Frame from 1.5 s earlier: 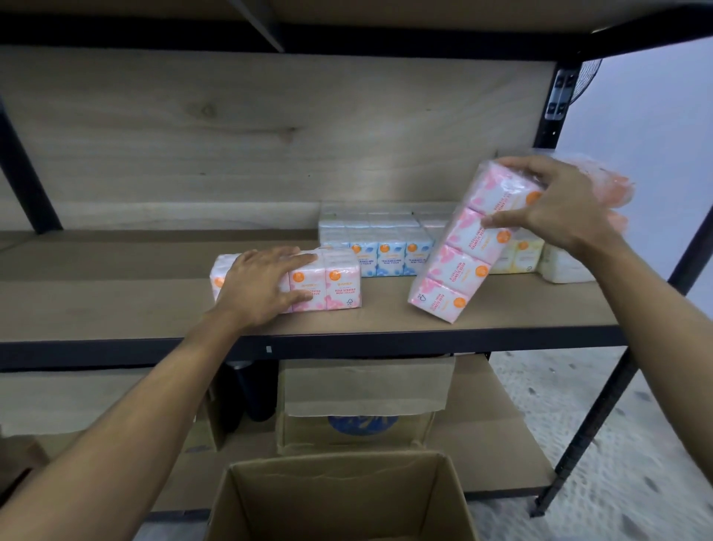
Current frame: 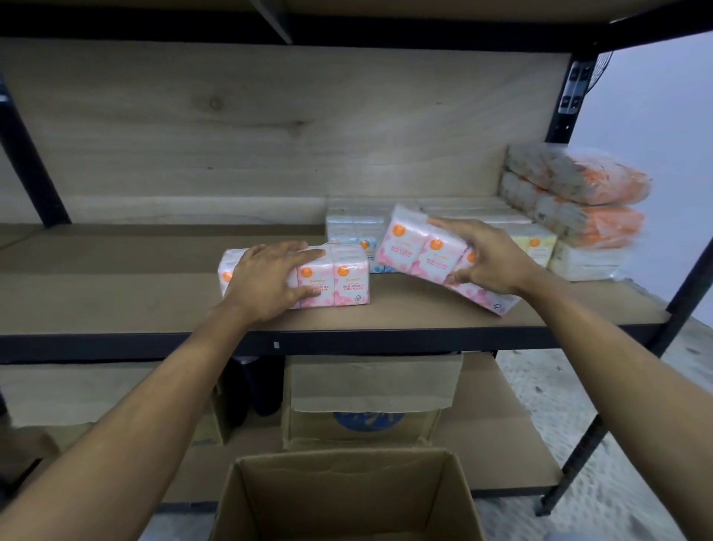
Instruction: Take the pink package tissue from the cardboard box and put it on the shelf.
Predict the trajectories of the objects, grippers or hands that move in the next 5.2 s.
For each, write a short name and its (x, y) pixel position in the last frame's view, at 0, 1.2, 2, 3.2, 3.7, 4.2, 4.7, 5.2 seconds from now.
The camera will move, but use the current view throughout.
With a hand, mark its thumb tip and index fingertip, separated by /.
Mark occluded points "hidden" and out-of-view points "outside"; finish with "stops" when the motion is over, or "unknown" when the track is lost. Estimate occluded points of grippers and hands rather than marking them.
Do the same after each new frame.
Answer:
pink tissue multipack: (294, 277) (302, 275) (380, 273) (390, 269) (391, 268) (390, 268) (393, 268) (396, 273)
pink tissue multipack: (451, 259) (449, 276) (523, 275) (520, 269) (521, 269) (523, 268) (525, 267) (504, 272)
left hand: (317, 288)/(317, 248) (326, 286)/(327, 251) (405, 282)/(403, 249) (412, 276)/(409, 245) (414, 276)/(411, 246) (414, 275)/(411, 244) (405, 272)/(405, 242) (317, 320)/(318, 295)
right hand: (447, 284)/(432, 217) (418, 290)/(418, 246) (492, 291)/(489, 246) (491, 280)/(490, 240) (490, 280)/(490, 240) (490, 281)/(490, 240) (489, 276)/(487, 240) (364, 314)/(359, 292)

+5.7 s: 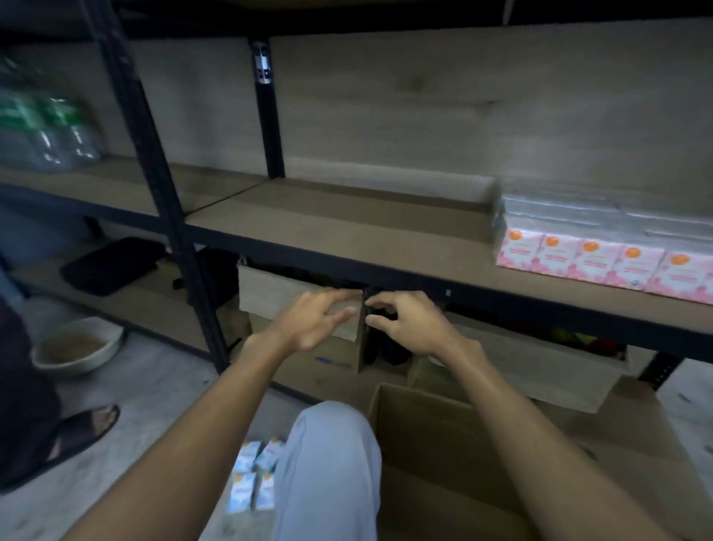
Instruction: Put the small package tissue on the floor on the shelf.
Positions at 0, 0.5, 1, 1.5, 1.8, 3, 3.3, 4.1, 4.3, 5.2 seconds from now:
small blue tissue packet: (242, 492) (242, 492) (242, 492) (240, 488) (242, 491) (220, 431) (225, 378) (361, 244) (393, 244) (399, 249)
small blue tissue packet: (266, 491) (266, 491) (266, 491) (264, 484) (267, 487) (250, 419) (258, 374) (418, 249) (441, 247) (437, 255)
left hand: (356, 305)/(359, 287) (233, 372)/(235, 358) (229, 445)/(227, 431) (242, 489)/(233, 475) (248, 498)/(236, 478) (227, 437)/(218, 419) (233, 384)/(222, 368) (370, 252)/(359, 232) (402, 248)/(392, 231) (400, 262)/(404, 244)
right hand: (366, 316)/(364, 301) (241, 373)/(246, 363) (244, 450)/(254, 443) (252, 491)/(274, 475) (251, 495)/(282, 476) (244, 432)/(257, 410) (251, 385)/(266, 360) (405, 257)/(436, 226) (429, 252)/(453, 228) (429, 268)/(435, 246)

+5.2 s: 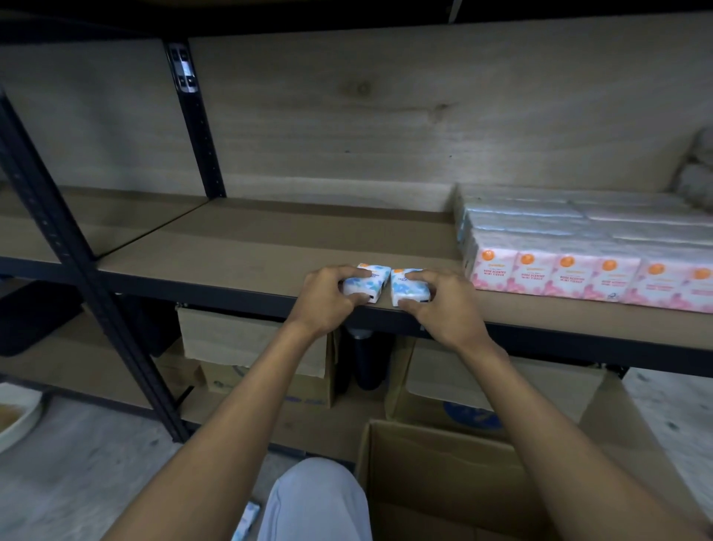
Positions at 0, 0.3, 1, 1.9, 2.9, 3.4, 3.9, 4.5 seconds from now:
small blue tissue packet: (367, 282) (372, 281) (378, 269) (384, 247) stops
small blue tissue packet: (410, 287) (408, 285) (412, 272) (414, 250) stops
left hand: (369, 297)/(372, 274) (376, 296)/(375, 275) (380, 282)/(380, 264) (386, 258)/(386, 242) (385, 258)/(385, 240) (370, 258)/(371, 245) (297, 310)/(302, 296) (180, 441)/(183, 426)
right hand: (402, 302)/(406, 275) (403, 297)/(405, 276) (406, 283)/(409, 265) (409, 260)/(412, 243) (406, 260)/(410, 241) (412, 268)/(410, 250) (324, 322)/(317, 305) (203, 470)/(196, 456)

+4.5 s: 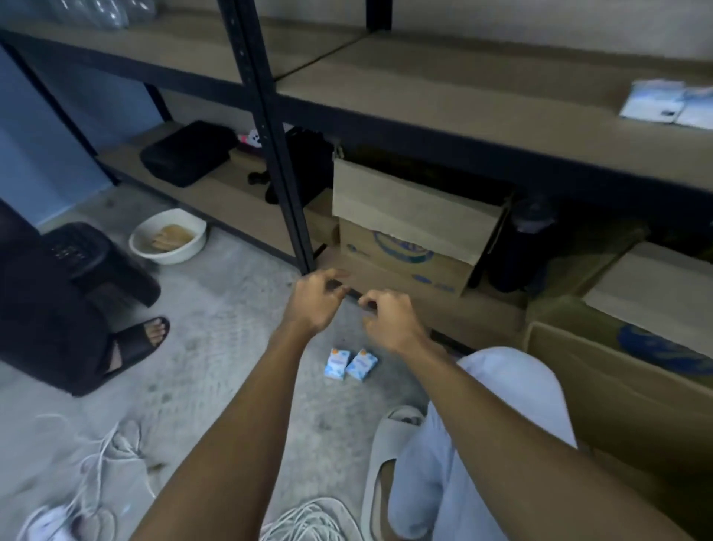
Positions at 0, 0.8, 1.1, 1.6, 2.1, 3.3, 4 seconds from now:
small blue tissue packet: (336, 364) (335, 357) (337, 362) (339, 362) (330, 356) (441, 135) (701, 128)
small blue tissue packet: (361, 365) (356, 361) (357, 364) (359, 364) (349, 365) (501, 141) outside
left hand: (347, 286)/(347, 273) (335, 361)/(338, 345) (338, 383)/(338, 360) (335, 381)/(339, 361) (332, 365)/(334, 357) (438, 168)/(432, 138) (686, 153)/(688, 128)
right hand: (366, 316)/(358, 303) (351, 373)/(357, 355) (352, 379)/(356, 356) (358, 378)/(357, 355) (353, 364)/(348, 359) (524, 159)/(514, 138) outside

